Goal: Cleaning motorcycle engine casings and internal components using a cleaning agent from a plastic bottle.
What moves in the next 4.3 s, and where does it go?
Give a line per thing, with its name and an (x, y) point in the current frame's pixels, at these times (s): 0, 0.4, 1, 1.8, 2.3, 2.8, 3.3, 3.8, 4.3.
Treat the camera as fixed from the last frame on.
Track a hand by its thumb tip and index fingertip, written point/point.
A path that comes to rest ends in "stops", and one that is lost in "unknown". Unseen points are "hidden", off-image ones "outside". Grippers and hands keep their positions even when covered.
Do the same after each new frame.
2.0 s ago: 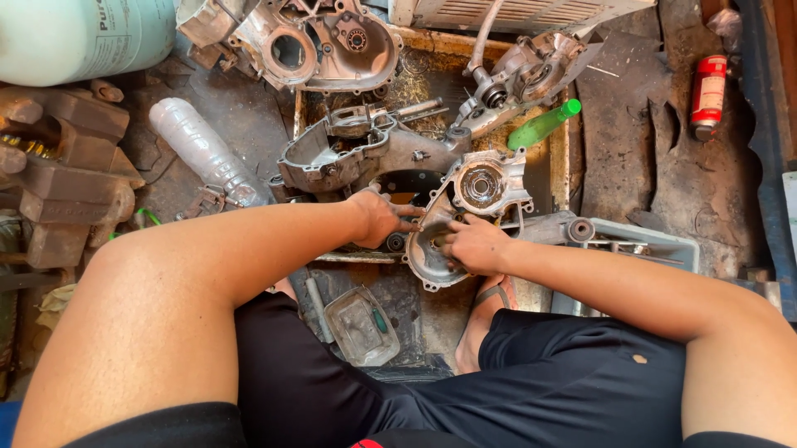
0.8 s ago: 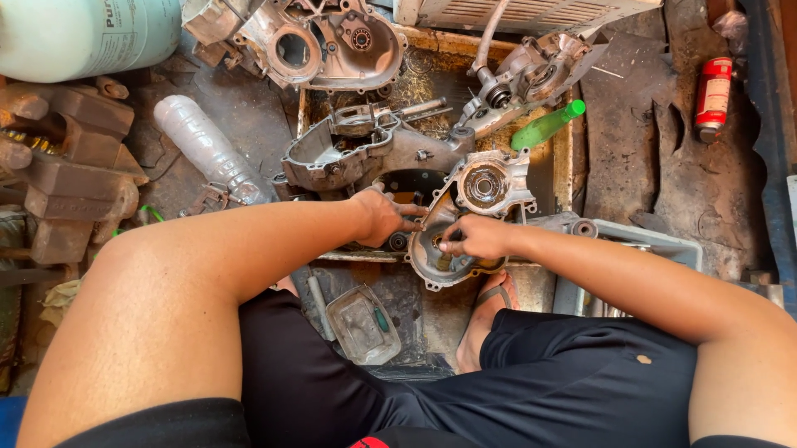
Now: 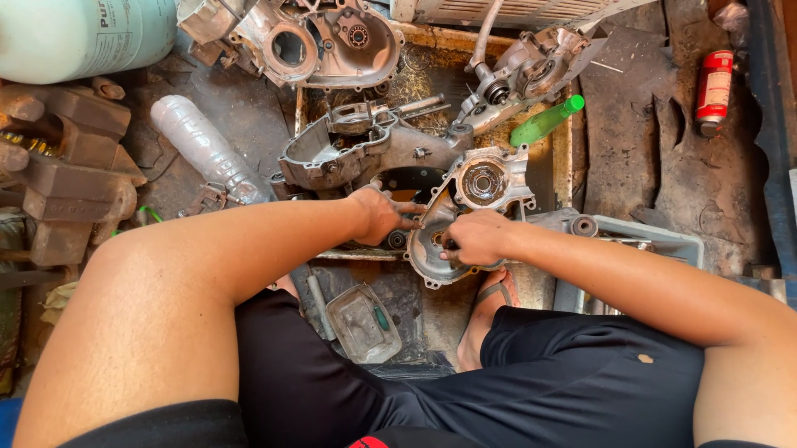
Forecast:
small yellow-green scrubbing pad: (452, 259) (447, 261) (431, 233) (430, 231) (438, 258) (452, 254) (447, 239) stops
right hand: (437, 256)/(451, 257) (431, 246)/(451, 257) (438, 256)/(446, 245) (444, 243)/(443, 237) (440, 249)/(442, 250) (449, 260)/(456, 257) (454, 256)/(458, 248) (456, 254)/(461, 249) (465, 258)/(461, 252)

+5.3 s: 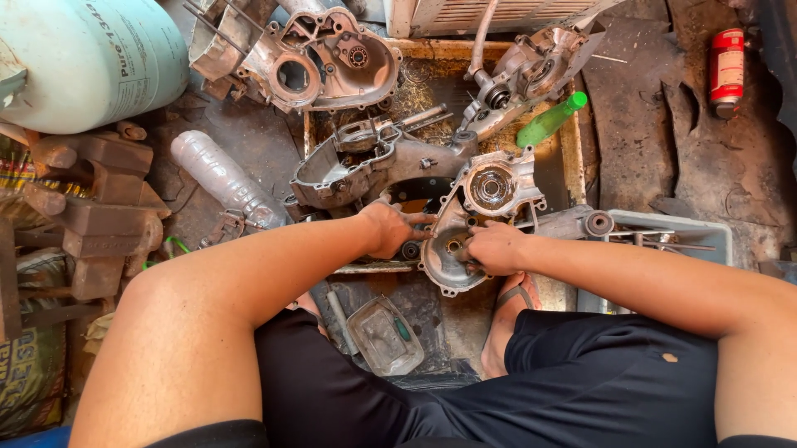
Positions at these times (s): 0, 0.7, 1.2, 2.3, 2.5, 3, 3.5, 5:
small yellow-green scrubbing pad: (470, 260) hidden hidden (459, 261) (458, 257) hidden hidden (453, 247)
right hand: (471, 268)/(474, 263) (487, 259)/(487, 253) (486, 267)/(486, 257) (452, 258)/(461, 263) (448, 264)/(457, 261) (478, 263)/(473, 252) (479, 264)/(479, 257) (470, 271)/(469, 260)

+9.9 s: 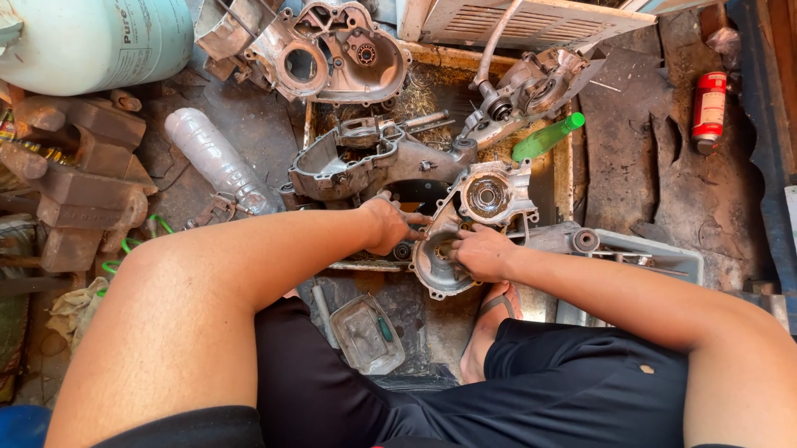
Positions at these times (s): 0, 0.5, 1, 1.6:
small yellow-green scrubbing pad: (448, 250) (449, 248) (456, 265) (448, 252)

